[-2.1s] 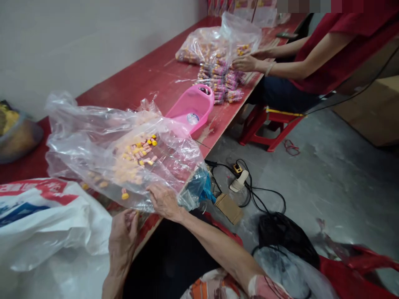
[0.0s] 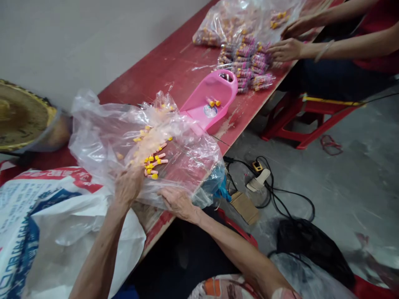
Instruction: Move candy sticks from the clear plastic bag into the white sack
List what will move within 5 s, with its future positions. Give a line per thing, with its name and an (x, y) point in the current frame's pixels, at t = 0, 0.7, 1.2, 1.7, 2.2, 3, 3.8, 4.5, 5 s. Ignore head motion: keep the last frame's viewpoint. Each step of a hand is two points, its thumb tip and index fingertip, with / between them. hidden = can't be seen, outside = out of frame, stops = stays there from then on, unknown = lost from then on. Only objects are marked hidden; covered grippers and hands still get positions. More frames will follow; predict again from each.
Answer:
small bunch of yellow-capped candy sticks: hidden hidden hidden hidden (170, 153) (134, 223) hidden hidden (140, 224)
left hand: (142, 171)/(145, 170) (159, 171)/(161, 162) (83, 249)/(84, 245) (104, 235)/(104, 229) (99, 246)/(106, 234) (122, 233)/(136, 220) (146, 215)/(147, 209) (140, 221)/(143, 219) (138, 218)/(135, 210)
right hand: (162, 196)/(156, 196) (166, 198)/(158, 199) (166, 197)/(160, 197) (163, 187)/(161, 187) (167, 158)/(166, 157) (140, 225)/(136, 214) (174, 190)/(168, 186) stops

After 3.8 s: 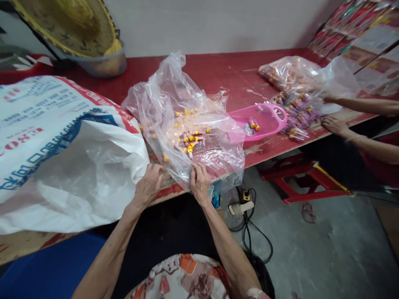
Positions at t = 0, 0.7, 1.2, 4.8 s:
left hand: (161, 175)/(163, 171) (161, 175)/(162, 176) (159, 173)/(155, 165) unknown

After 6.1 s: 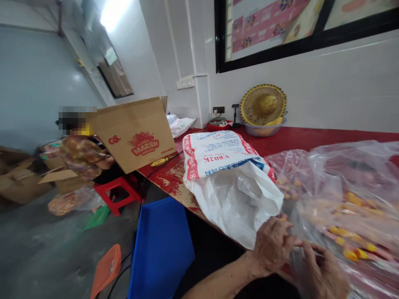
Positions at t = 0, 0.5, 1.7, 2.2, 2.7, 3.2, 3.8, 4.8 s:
small bunch of yellow-capped candy sticks: (299, 243) (291, 246) (294, 237) (295, 239) (295, 244) (296, 241) (300, 237) (278, 230)
left hand: (293, 240)/(292, 229) (279, 233)/(287, 237) (286, 235)/(292, 238) (287, 237)/(293, 239) (240, 193)/(242, 193) (244, 198)/(244, 195) (244, 199)/(245, 193) (279, 226)/(268, 223)
right hand: (301, 240)/(302, 248) (300, 241)/(295, 250) (301, 239)/(290, 242) (301, 239)/(292, 243) (299, 239)/(292, 243) (300, 239)/(291, 243) (303, 238)/(293, 239) (294, 238)/(282, 236)

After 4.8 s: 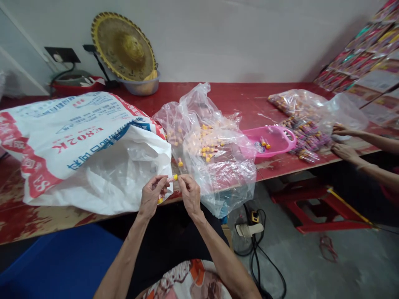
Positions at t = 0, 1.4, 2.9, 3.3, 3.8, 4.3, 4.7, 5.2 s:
yellow-capped candy stick: hidden hidden hidden hidden (215, 151) (196, 169) (191, 174) (190, 174)
left hand: (168, 176)/(166, 177) (179, 173)/(178, 174) (182, 169)/(177, 174) (178, 166)/(174, 172) (179, 170)/(176, 173) (179, 168)/(174, 172) (180, 174)/(179, 176) (181, 168)/(173, 170)
right hand: (180, 177)/(175, 180) (204, 175)/(198, 171) (203, 175)/(197, 171) (224, 163)/(219, 157) (216, 155)/(211, 153) (194, 169)/(192, 161) (189, 174)/(187, 170) (188, 173)/(187, 169)

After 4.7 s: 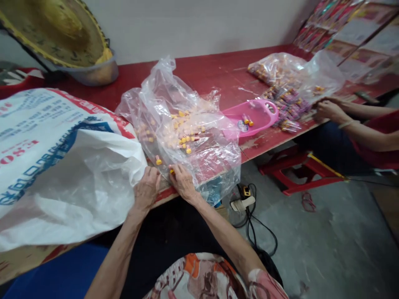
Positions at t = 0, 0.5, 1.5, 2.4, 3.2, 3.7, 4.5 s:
small bunch of yellow-capped candy sticks: (151, 182) (149, 181) (156, 182) (160, 190) (122, 181) (116, 194) (116, 197)
yellow-capped candy stick: (172, 172) (171, 172) (176, 170) (176, 172) (177, 172) (169, 180) (167, 182)
left hand: (159, 175)/(159, 178) (156, 170)/(149, 173) (155, 174)/(155, 172) (157, 180)/(160, 176) (130, 169)/(125, 173) (120, 182)/(120, 175) (121, 185)/(123, 180)
right hand: (170, 172)/(167, 169) (168, 171)/(167, 167) (174, 170)/(170, 169) (174, 172)/(171, 171) (174, 172)/(172, 170) (165, 180)/(162, 179) (164, 181)/(161, 182)

